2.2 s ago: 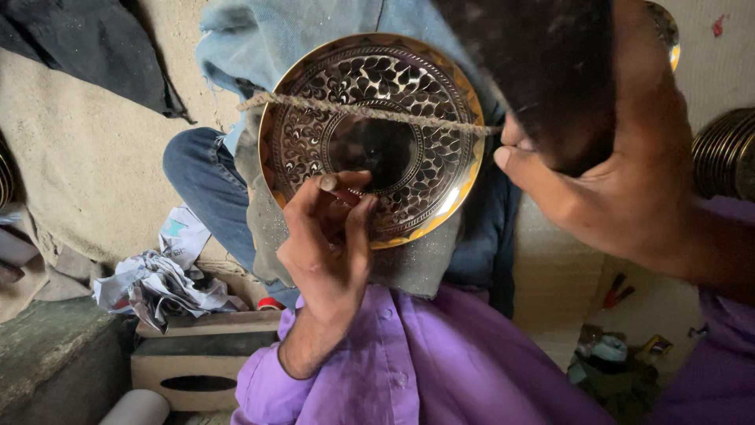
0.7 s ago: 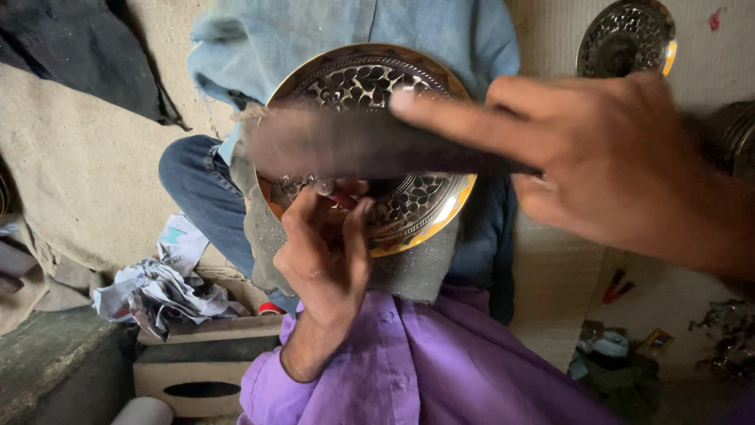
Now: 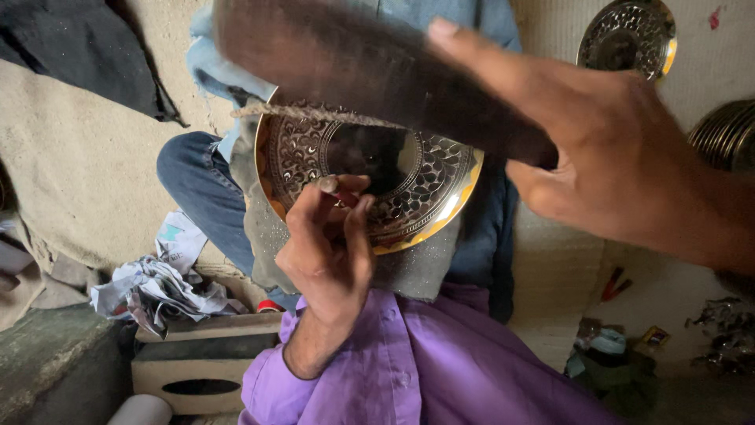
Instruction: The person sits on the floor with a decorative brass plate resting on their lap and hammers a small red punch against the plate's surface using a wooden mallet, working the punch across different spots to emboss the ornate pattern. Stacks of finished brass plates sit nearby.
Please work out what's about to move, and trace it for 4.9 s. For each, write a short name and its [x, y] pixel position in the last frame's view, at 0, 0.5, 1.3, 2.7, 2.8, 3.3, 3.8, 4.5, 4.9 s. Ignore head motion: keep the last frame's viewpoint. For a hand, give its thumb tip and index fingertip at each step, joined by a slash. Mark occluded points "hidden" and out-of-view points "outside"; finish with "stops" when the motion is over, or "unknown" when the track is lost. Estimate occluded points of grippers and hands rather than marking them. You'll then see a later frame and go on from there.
dark wooden mallet: [401, 85] [389, 170] [442, 138] [504, 235] [506, 200] [545, 196] [536, 232] [519, 166] [504, 162]
small red punch: [342, 196] [339, 205] [348, 207] [409, 212] [412, 210] [417, 211] [417, 212] [413, 212] [407, 212]
left hand: [357, 198]/[323, 179] [352, 209]/[319, 188] [363, 210]/[337, 192] [417, 220]/[403, 195] [421, 223]/[407, 195] [424, 222]/[412, 192] [424, 225]/[417, 191] [417, 223]/[413, 192] [413, 222]/[408, 191]
right hand: [523, 166]/[428, 83] [504, 174]/[406, 102] [492, 178]/[492, 96] [539, 204]/[514, 161] [542, 201]/[493, 162] [542, 214]/[503, 146] [546, 209]/[518, 141] [541, 203]/[498, 135] [533, 198]/[497, 131]

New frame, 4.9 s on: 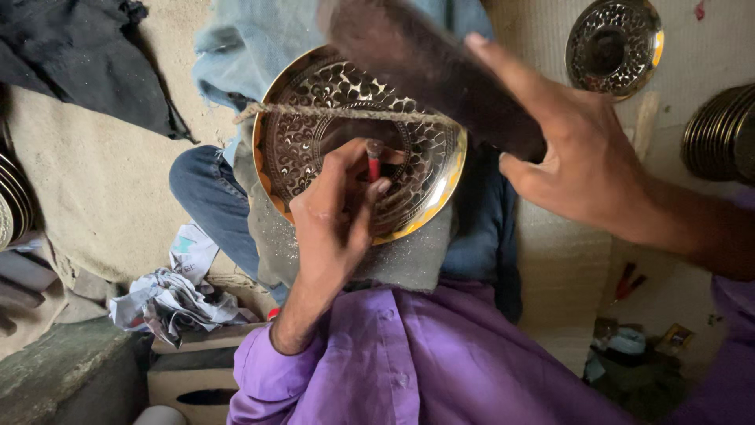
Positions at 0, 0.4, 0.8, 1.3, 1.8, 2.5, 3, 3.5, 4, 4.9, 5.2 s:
dark wooden mallet: [448, 80] [418, 111] [460, 105] [492, 274] [525, 384] [525, 384] [507, 297] [664, 255] [680, 311] [550, 191] [477, 222]
small red punch: [374, 166] [366, 167] [316, 182] [160, 238] [180, 285] [259, 256] [395, 198] [415, 223] [417, 242] [413, 246] [410, 250]
left hand: [382, 179]/[370, 142] [378, 177]/[363, 148] [341, 190]/[312, 167] [191, 238]/[133, 221] [213, 281]/[143, 270] [288, 267]/[245, 234] [398, 222]/[399, 169] [411, 242]/[431, 199] [418, 260]/[444, 217] [409, 258]/[442, 227] [407, 263]/[442, 230]
right hand: [509, 148]/[458, 74] [530, 141]/[459, 84] [504, 149]/[501, 57] [486, 252]/[486, 224] [380, 322]/[376, 253] [394, 384]/[385, 355] [518, 269]/[515, 235] [546, 260]/[584, 218] [574, 263]/[660, 238] [514, 233]/[555, 173] [510, 227]/[540, 188]

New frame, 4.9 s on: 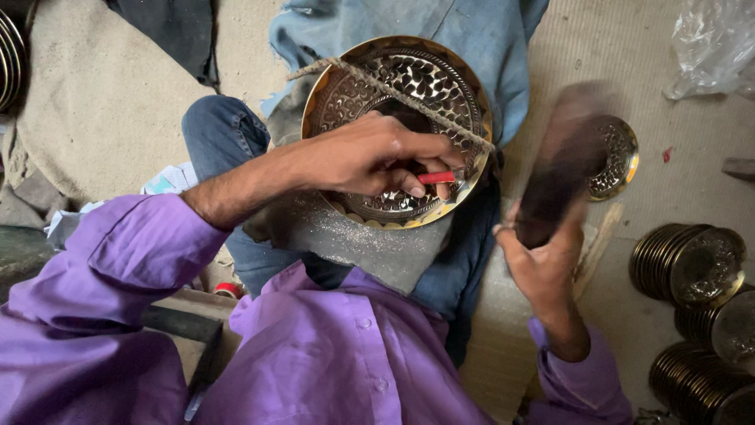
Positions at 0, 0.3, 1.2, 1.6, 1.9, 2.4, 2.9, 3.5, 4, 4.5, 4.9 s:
dark wooden mallet: [560, 171] [491, 184] [540, 186] [612, 178] [540, 179] [529, 249] [569, 290] [553, 258] [507, 233] [517, 231] [506, 228]
small red punch: [435, 178] [433, 179] [431, 180] [430, 168] [430, 169] [437, 185] [435, 220] stops
left hand: [426, 191]/[469, 164] [424, 193]/[470, 164] [424, 196]/[464, 164] [429, 189]/[465, 148] [425, 187]/[460, 151] [429, 208]/[470, 172] [421, 239]/[468, 221] [423, 240]/[469, 219] [420, 240]/[460, 225] [423, 242]/[467, 224] [424, 241]/[473, 223]
right hand: [505, 226]/[559, 174] [504, 220]/[546, 179] [508, 224]/[551, 172] [516, 220]/[575, 187] [509, 220]/[556, 169] [456, 237]/[494, 232] [495, 285]/[546, 279] [492, 267]/[523, 255] [491, 254]/[527, 229] [496, 255]/[526, 234] [504, 255]/[537, 224]

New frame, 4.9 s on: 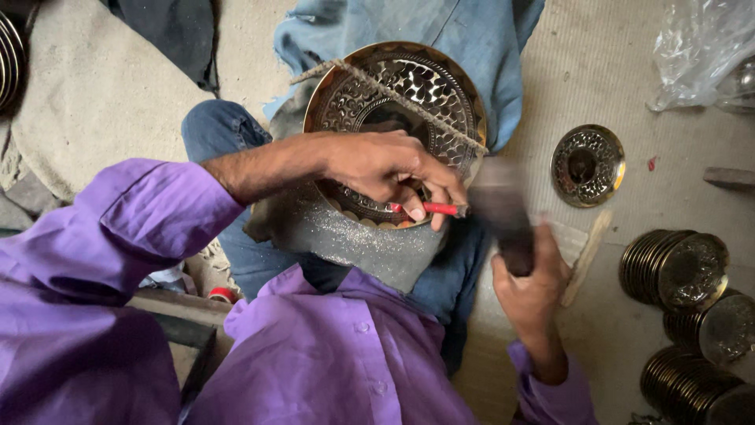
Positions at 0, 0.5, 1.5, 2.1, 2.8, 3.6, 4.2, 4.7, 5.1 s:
dark wooden mallet: [505, 220] [559, 227] [502, 202] [543, 232] [605, 191] [497, 176] [542, 182] [505, 166] [498, 164]
small red punch: [434, 208] [437, 205] [446, 192] [446, 151] [451, 167] [448, 170] stops
left hand: [425, 230]/[474, 212] [424, 222]/[472, 206] [431, 206]/[478, 191] [442, 174]/[468, 128] [445, 189]/[478, 148] [439, 192]/[469, 161] [436, 191]/[463, 164] [436, 188]/[470, 154] [437, 184]/[470, 152]
right hand: [502, 250]/[534, 219] [507, 249]/[538, 215] [505, 240]/[543, 208] [470, 217]/[506, 208] [522, 229]/[583, 205] [510, 226]/[532, 176] [510, 214]/[533, 176] [512, 214]/[542, 167] [517, 209]/[534, 165]

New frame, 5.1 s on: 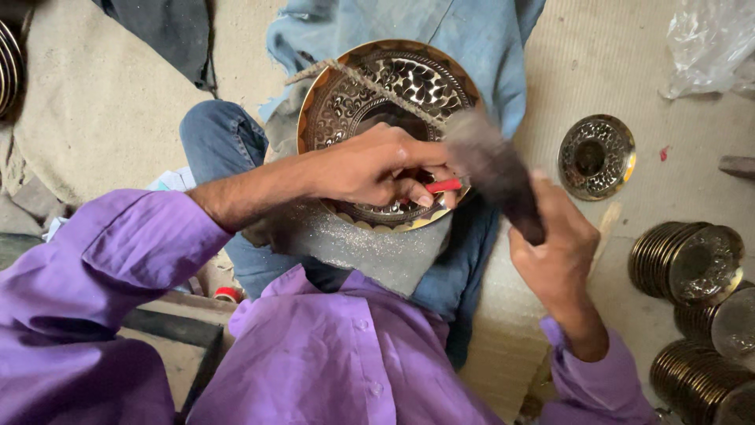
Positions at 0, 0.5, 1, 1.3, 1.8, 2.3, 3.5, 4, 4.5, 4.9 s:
dark wooden mallet: [499, 178] [566, 171] [647, 158] [554, 154] [535, 172] [563, 164] [517, 141] [559, 133] [492, 149] [503, 146]
small red punch: [441, 187] [442, 183] [448, 164] [452, 168] [446, 141] [435, 145] [456, 155] [456, 155] [452, 155] [446, 155]
left hand: [434, 206]/[468, 173] [434, 202]/[464, 174] [440, 179]/[466, 142] [443, 183]/[469, 148] [437, 161]/[463, 122] [431, 163]/[442, 122] [448, 171]/[470, 138] [447, 169]/[469, 135] [447, 171]/[459, 140] [442, 171]/[449, 144]
right hand: [519, 222]/[536, 182] [511, 220]/[553, 176] [535, 206]/[622, 167] [519, 210]/[560, 147] [499, 219]/[556, 166] [496, 211]/[530, 196] [545, 204]/[576, 137] [537, 204]/[584, 131] [541, 208]/[536, 137] [540, 204]/[540, 134]

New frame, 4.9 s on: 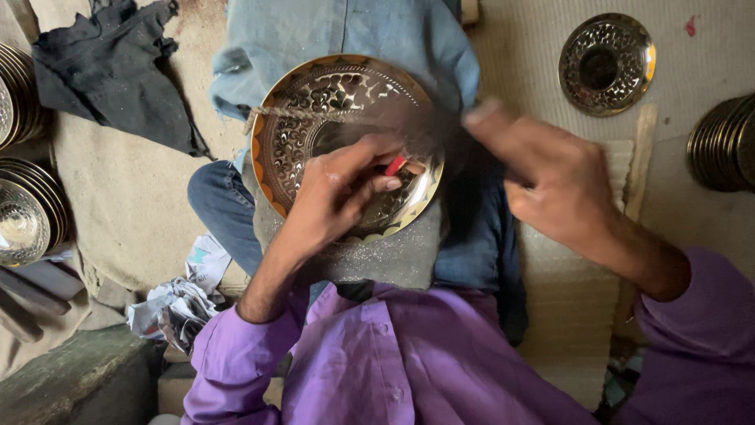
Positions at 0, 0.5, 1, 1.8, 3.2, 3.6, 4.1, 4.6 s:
dark wooden mallet: [448, 136] [471, 118] [436, 129] [469, 114] [462, 76] [481, 54] [453, 118] [453, 87]
small red punch: [394, 166] [392, 163] [385, 154] [395, 161] [398, 149] stops
left hand: [396, 183]/[393, 155] [393, 181]/[394, 145] [389, 170]/[385, 134] [406, 177]/[392, 136] [405, 164]/[394, 127] [401, 163]/[392, 123] stops
right hand: [513, 176]/[474, 116] [512, 174]/[512, 88] [519, 177]/[471, 110] [525, 162]/[515, 90] [525, 139]/[475, 67] [497, 123]/outside [542, 138]/[468, 92] [514, 134]/[480, 52]

